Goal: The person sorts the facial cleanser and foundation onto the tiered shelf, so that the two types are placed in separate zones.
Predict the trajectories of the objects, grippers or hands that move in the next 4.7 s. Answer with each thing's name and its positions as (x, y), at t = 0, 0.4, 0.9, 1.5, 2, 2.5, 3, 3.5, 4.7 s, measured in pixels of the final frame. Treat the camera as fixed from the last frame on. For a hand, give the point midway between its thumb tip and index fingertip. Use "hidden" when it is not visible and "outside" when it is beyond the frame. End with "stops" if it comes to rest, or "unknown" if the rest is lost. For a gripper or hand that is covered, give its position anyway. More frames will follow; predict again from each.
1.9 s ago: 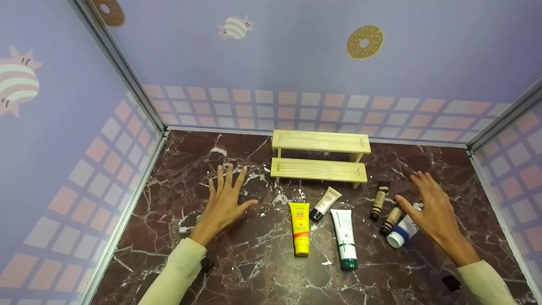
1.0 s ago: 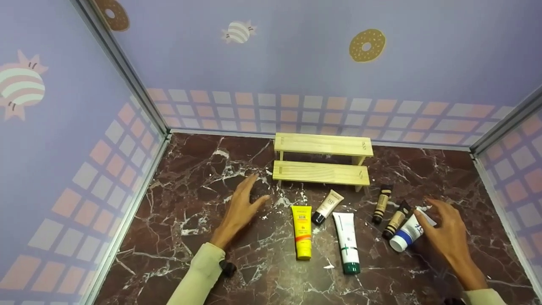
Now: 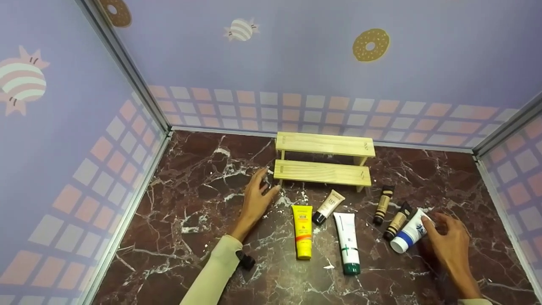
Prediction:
white tube with blue band: (412, 231) (412, 231) (412, 231) (412, 231) (411, 231) (412, 231) (412, 228) (418, 221) (428, 190)
left hand: (271, 173) (274, 172) (276, 169) (277, 166) stops
right hand: (427, 212) (430, 216) (429, 218) (422, 219) (422, 214) (417, 215) (414, 211) (420, 206) (430, 180)

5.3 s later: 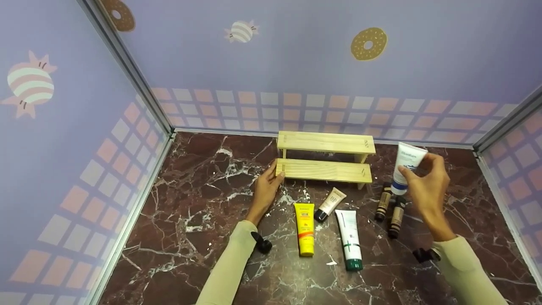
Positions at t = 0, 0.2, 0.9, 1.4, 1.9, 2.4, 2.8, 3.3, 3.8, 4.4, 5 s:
white tube with blue band: (406, 168) (398, 163) (387, 147) (374, 135) (360, 124) (344, 124) (330, 124) (314, 127) (305, 126) (298, 124) (299, 123)
right hand: (407, 159) (399, 155) (387, 140) (372, 127) (359, 116) (341, 117) (329, 117) (313, 119) (303, 118) (296, 115) (296, 115)

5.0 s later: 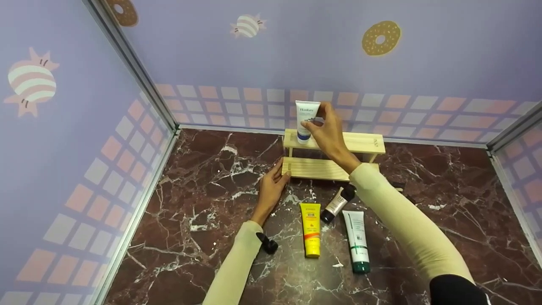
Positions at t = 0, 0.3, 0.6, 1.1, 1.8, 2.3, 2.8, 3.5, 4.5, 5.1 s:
right hand: (304, 113) (308, 118) (324, 125) (348, 133) (364, 151) (369, 167) (366, 185) (363, 208) (357, 223) (356, 223)

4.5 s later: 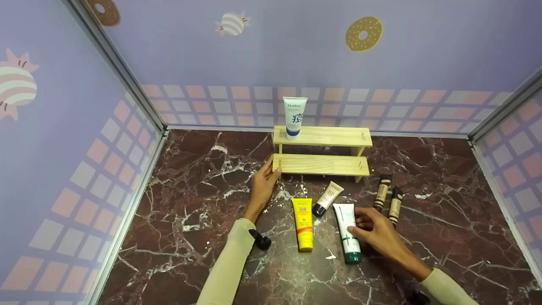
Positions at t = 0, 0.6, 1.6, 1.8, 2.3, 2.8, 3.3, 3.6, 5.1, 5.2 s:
white tube with green cap: (348, 233) (347, 233) (344, 232) (346, 231) (349, 225) (350, 215) (352, 198) (352, 190) (347, 161) (347, 158)
right hand: (348, 215) (346, 216) (339, 219) (341, 217) (345, 211) (347, 202) (350, 186) (350, 179) (345, 151) (346, 149)

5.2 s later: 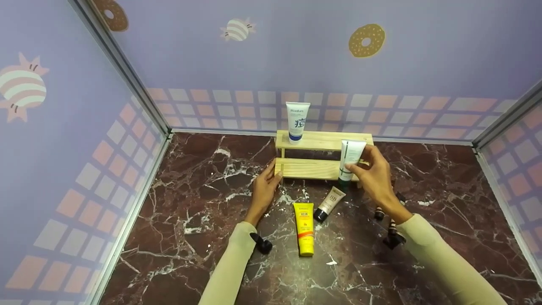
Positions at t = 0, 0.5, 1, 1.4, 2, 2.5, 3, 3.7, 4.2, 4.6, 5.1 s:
white tube with green cap: (349, 164) (348, 151) (344, 143) (341, 137) (339, 132) (335, 127) (331, 122) stops
right hand: (348, 154) (346, 145) (342, 136) (339, 131) (337, 126) (334, 121) (329, 116) (326, 119) (336, 135) (340, 150) (336, 168)

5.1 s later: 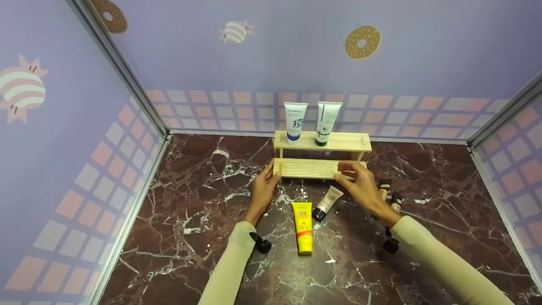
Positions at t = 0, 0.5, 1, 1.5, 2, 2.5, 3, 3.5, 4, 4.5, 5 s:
yellow tube: (303, 228) (303, 228) (303, 228) (303, 228) (304, 228) (303, 228) (305, 229) (306, 229) (306, 229) (310, 225) (317, 222)
right hand: (333, 168) (325, 186) (312, 199) (302, 207) (300, 209) (297, 211) (301, 213) (301, 212) (303, 210) (306, 208) (313, 204)

